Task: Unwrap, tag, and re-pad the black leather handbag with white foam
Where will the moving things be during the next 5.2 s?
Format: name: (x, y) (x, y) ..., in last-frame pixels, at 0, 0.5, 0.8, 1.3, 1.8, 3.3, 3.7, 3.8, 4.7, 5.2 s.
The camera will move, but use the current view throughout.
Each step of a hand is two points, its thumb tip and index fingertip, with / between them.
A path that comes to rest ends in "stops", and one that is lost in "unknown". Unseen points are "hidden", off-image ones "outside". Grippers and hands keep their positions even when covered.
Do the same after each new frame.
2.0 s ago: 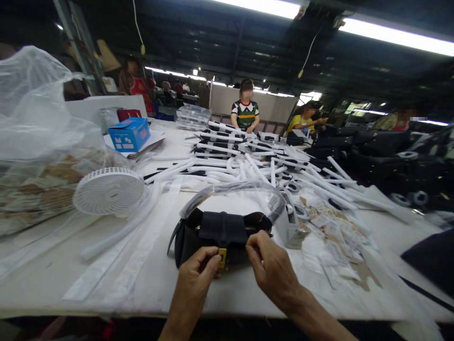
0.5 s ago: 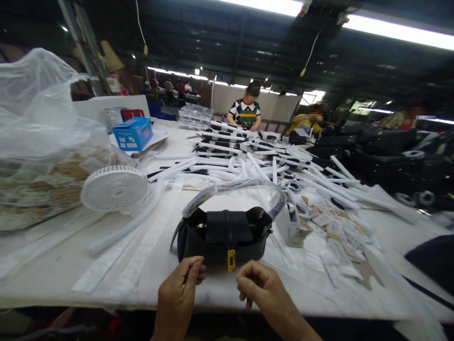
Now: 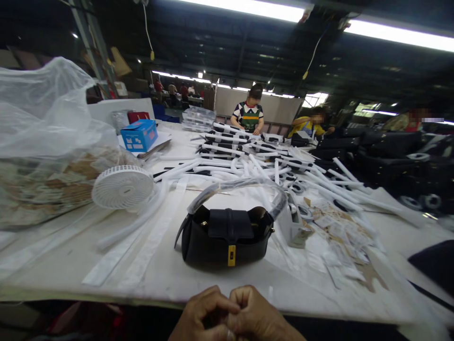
black leather handbag: (227, 240) (227, 240) (227, 240) (227, 240) (227, 240) (224, 237) (226, 247) (228, 252) (226, 248) (225, 248)
left hand: (234, 336)/(235, 318) (218, 289)/(220, 304) (224, 297)/(218, 314) (228, 312)/(224, 309) (226, 320)/(226, 306) (194, 243)/(184, 226) (185, 251)/(189, 237) (185, 246)/(189, 234) (212, 263)/(216, 249) unknown
right hand: (228, 329)/(233, 318) (227, 316)/(220, 303) (228, 313)/(226, 304) (232, 299)/(233, 308) (230, 322)/(225, 321) (263, 255)/(264, 225) (263, 243)/(265, 229) (269, 239)/(272, 228) (235, 282)/(235, 251) unknown

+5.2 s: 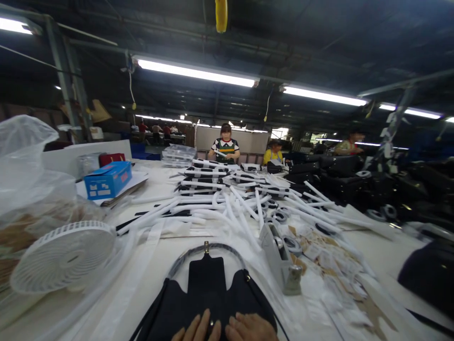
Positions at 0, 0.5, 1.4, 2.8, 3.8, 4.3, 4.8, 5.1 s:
black leather handbag: (207, 324) (207, 324) (207, 324) hidden (210, 329) (210, 330) (210, 334) (206, 340)
white foam sheet: hidden hidden hidden hidden hidden hidden (349, 268) (197, 291)

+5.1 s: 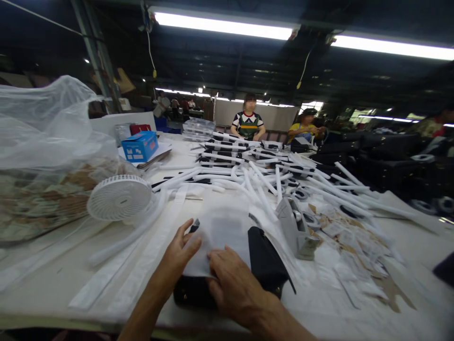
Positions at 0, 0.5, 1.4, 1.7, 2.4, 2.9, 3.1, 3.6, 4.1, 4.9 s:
white foam sheet: (220, 237) (223, 259) (224, 243) (225, 247) (221, 255) (224, 254) (230, 253) (224, 253) (221, 256) (227, 256)
left hand: (196, 232)/(194, 220) (205, 232)/(205, 221) (208, 267)/(220, 259) (204, 273)/(222, 264) (215, 300)/(228, 276) (220, 302)/(232, 276) (218, 299)/(232, 276) (217, 302)/(228, 277) (189, 265)/(200, 247) (224, 274)/(232, 259)
right hand: (209, 285)/(206, 274) (266, 258)/(232, 236) (234, 269)/(227, 251) (241, 274)/(229, 255) (237, 276)/(229, 257) (239, 271)/(232, 253) (271, 231)/(258, 218) (214, 311)/(216, 262) (213, 322)/(216, 267) (254, 264)/(247, 268)

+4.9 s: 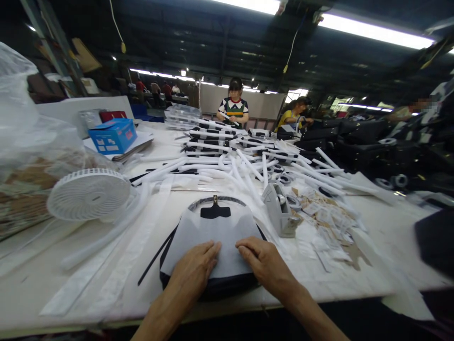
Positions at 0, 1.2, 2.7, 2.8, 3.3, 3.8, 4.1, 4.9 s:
white foam sheet: (214, 244) (215, 244) (215, 243) (215, 242) (214, 246) (217, 250) (218, 252) (218, 254)
left hand: (211, 261)/(220, 246) (211, 264)/(218, 262) (215, 263)/(221, 261) (215, 262)/(221, 260) (218, 260)/(219, 238) unknown
right hand: (240, 249)/(234, 253) (217, 259)/(216, 259) (230, 272)/(222, 275) (230, 270)/(223, 274) (212, 225)/(208, 229) (216, 234)/(214, 237) (216, 233)/(218, 235) (217, 224)/(221, 233)

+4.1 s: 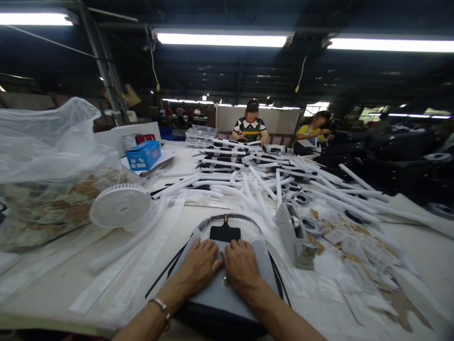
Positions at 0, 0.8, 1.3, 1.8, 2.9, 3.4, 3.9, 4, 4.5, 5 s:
black leather handbag: (226, 284) (226, 288) (225, 288) (226, 289) (226, 292) (222, 294) (220, 299) stops
white foam sheet: (226, 275) (225, 278) (226, 281) (226, 279) (227, 279) (223, 280) (221, 283) stops
left hand: (221, 260)/(219, 254) (216, 246)/(216, 250) (218, 244)/(216, 249) unknown
right hand: (224, 254)/(226, 256) (225, 244)/(230, 254) (227, 243)/(235, 257) (224, 250)/(231, 257) (229, 227)/(229, 223) (225, 264)/(219, 263) (229, 292)/(223, 287) (228, 293)/(223, 289) (227, 295)/(221, 301) (225, 297)/(224, 298)

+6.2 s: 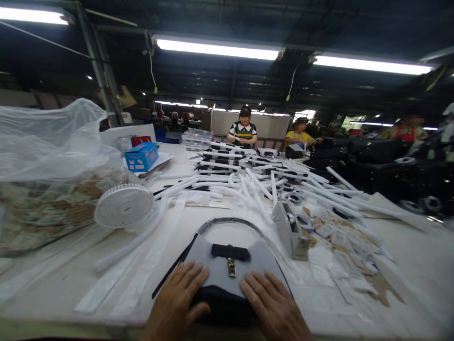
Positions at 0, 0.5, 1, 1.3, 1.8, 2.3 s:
black leather handbag: (228, 277) (228, 269) (227, 270) (228, 269) (227, 268) (223, 261)
white foam sheet: (230, 265) (229, 251) (224, 248) (227, 245) (228, 260) (224, 251)
left hand: (204, 301)/(208, 270) (191, 282)/(192, 258) (178, 251)/(183, 251) (186, 247)/(186, 224) (211, 288)/(208, 262) (184, 277)/(206, 259)
right hand: (261, 302)/(239, 282) (271, 264)/(266, 245) (275, 287)/(271, 249) (277, 251)/(277, 220) (247, 314)/(237, 257) (239, 290)/(231, 253)

